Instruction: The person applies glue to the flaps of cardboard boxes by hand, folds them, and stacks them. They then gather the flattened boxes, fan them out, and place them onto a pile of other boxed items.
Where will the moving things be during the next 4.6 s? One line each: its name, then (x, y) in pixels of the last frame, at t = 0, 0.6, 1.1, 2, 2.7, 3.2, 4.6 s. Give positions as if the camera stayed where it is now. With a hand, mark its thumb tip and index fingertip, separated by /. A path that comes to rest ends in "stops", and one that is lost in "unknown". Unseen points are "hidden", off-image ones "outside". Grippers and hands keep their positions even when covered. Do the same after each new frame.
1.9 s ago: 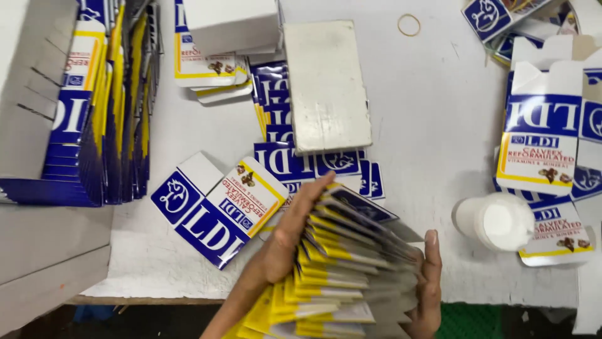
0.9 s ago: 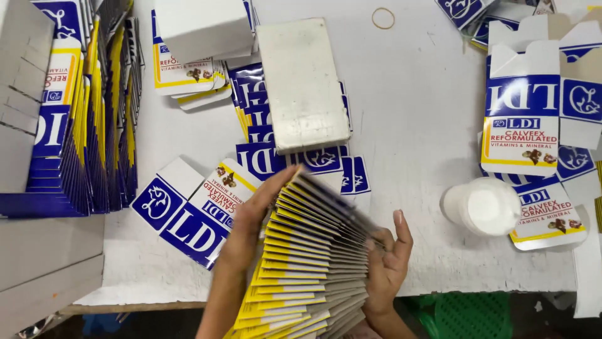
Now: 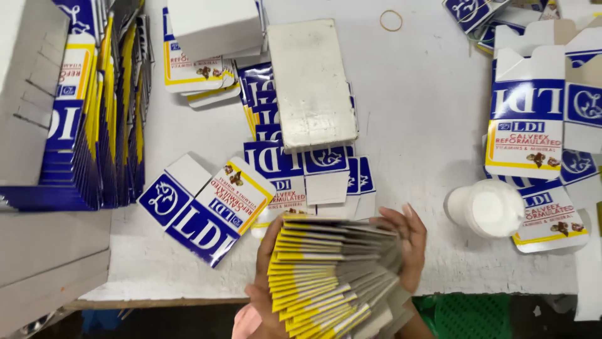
thick stack of flattened LDI cartons: (334, 275) (339, 277) (354, 275) (345, 292) (338, 260) (348, 260) (377, 293)
left hand: (238, 292)/(277, 228) (284, 257)/(280, 228) (274, 292)/(309, 217) (320, 268)/(320, 237) (307, 261)/(290, 212) (298, 333)/(307, 319) (326, 280)/(320, 245)
right hand: (404, 249)/(405, 215) (423, 274)/(438, 227) (408, 249)/(429, 213) (400, 310)/(438, 262) (388, 240)/(406, 206) (397, 223)/(409, 204) (409, 221)/(424, 208)

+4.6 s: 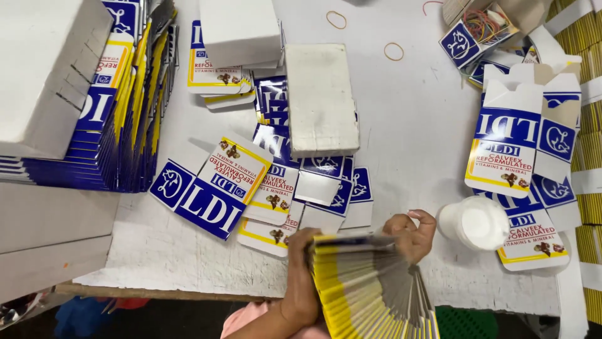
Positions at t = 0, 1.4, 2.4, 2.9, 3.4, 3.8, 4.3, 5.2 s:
thick stack of flattened LDI cartons: (369, 287) (391, 268) (308, 193) (329, 209) (358, 230) (354, 248) (352, 268) (372, 241)
left hand: (322, 269)/(316, 238) (355, 332)/(325, 233) (353, 199)/(345, 187) (333, 196)/(334, 181) (347, 237)/(332, 224) (358, 258)/(329, 182) (345, 312)/(342, 204) (361, 293)/(313, 210)
right hand: (398, 223)/(412, 211) (440, 238)/(444, 222) unknown

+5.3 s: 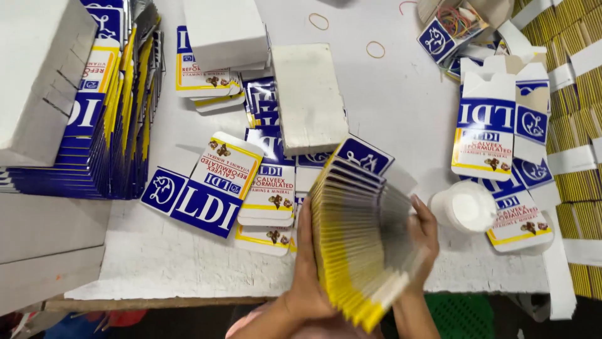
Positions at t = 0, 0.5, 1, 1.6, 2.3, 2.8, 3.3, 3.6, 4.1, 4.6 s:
thick stack of flattened LDI cartons: (362, 231) (369, 234) (400, 187) (379, 192) (407, 198) (408, 209) (409, 225) (380, 234) (400, 227) (349, 239)
left hand: (360, 272)/(311, 212) (375, 275)/(311, 224) (267, 257)/(248, 202) (264, 236)/(260, 198) (252, 236)/(264, 201) (254, 231)/(272, 199) (395, 295)/(343, 216) (364, 275)/(316, 202) (374, 251)/(362, 184) (352, 251)/(339, 194)
right hand: (413, 219)/(413, 201) (405, 218)/(408, 210) (430, 236)/(436, 229) (396, 287)/(406, 283) (338, 325)/(355, 320) unknown

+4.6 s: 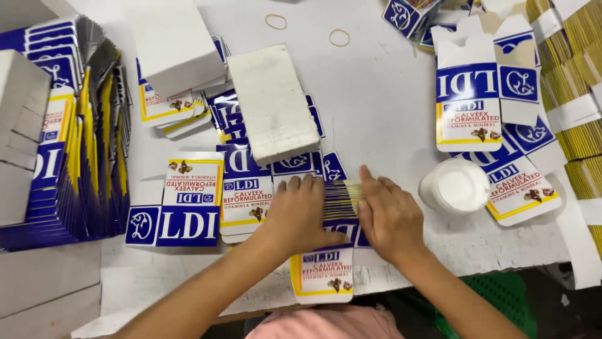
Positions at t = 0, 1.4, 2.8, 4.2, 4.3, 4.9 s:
thick stack of flattened LDI cartons: (334, 231) (335, 242) (347, 237) (359, 127) (360, 117) (221, 71)
large white block with pen marks: (19, 137) (19, 137) (19, 137) (19, 137) (19, 137) (1, 121)
left hand: (341, 242)/(320, 186) (348, 275)/(312, 192) (341, 277)/(312, 195) (126, 136)/outside outside (43, 95)/outside
right hand: (363, 199)/(367, 167) (408, 280)/(451, 227) (378, 260)/(406, 205) unknown

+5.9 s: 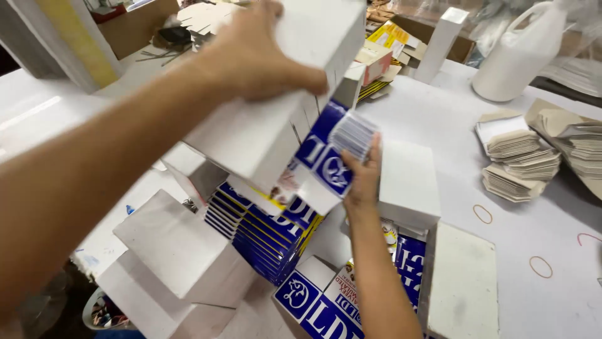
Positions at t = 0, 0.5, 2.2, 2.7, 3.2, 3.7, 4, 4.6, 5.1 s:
thick stack of flattened LDI cartons: (325, 160) (314, 173) (297, 180) stops
single flattened LDI carton: (315, 301) (315, 301) (315, 301) (323, 303) (299, 333) outside outside outside outside
worn off-white block: (463, 282) (463, 282) (463, 282) (463, 282) (463, 282) (463, 282) (444, 285) (550, 305) (570, 312)
large white block with pen marks: (277, 89) (294, 145) (269, 151) stops
loose bunch of flattened LDI cartons: (410, 273) (410, 273) (410, 273) (410, 273) (410, 273) (410, 273) (410, 273) (410, 273) (412, 330)
left hand: (319, 89)/(278, 22) (324, 153)/(299, 96) unknown
right hand: (342, 155)/(373, 131) (357, 136)/(387, 123) outside outside outside outside (436, 317)/(465, 297) (493, 309)/(556, 290) outside

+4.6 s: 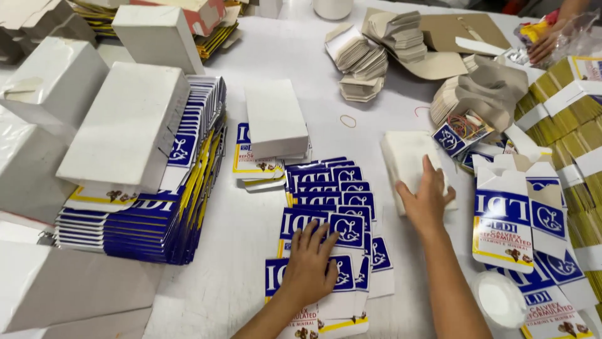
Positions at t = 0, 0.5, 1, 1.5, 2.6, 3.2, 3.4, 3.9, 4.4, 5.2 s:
loose bunch of flattened LDI cartons: (327, 231) (327, 235) (325, 272) (323, 278) (304, 279) (323, 272) (318, 285) (274, 277) (311, 291) (312, 289)
left hand: (333, 261)/(336, 237) (353, 185)/(339, 167) (340, 300)/(330, 231) (305, 304)/(303, 272) (261, 289)/(263, 236) (319, 301)/(267, 226) (297, 281)/(274, 247) (238, 263)/(232, 248) (283, 278)/(275, 252) (268, 268)/(264, 252)
right hand: (389, 194)/(422, 160) (337, 273)/(367, 241) (339, 304)/(375, 271) (390, 302)/(391, 280) (422, 251)/(432, 214) (420, 252)/(374, 223) (383, 250)/(371, 221) (405, 282)/(413, 249) (361, 291)/(375, 251) (380, 282)/(392, 244)

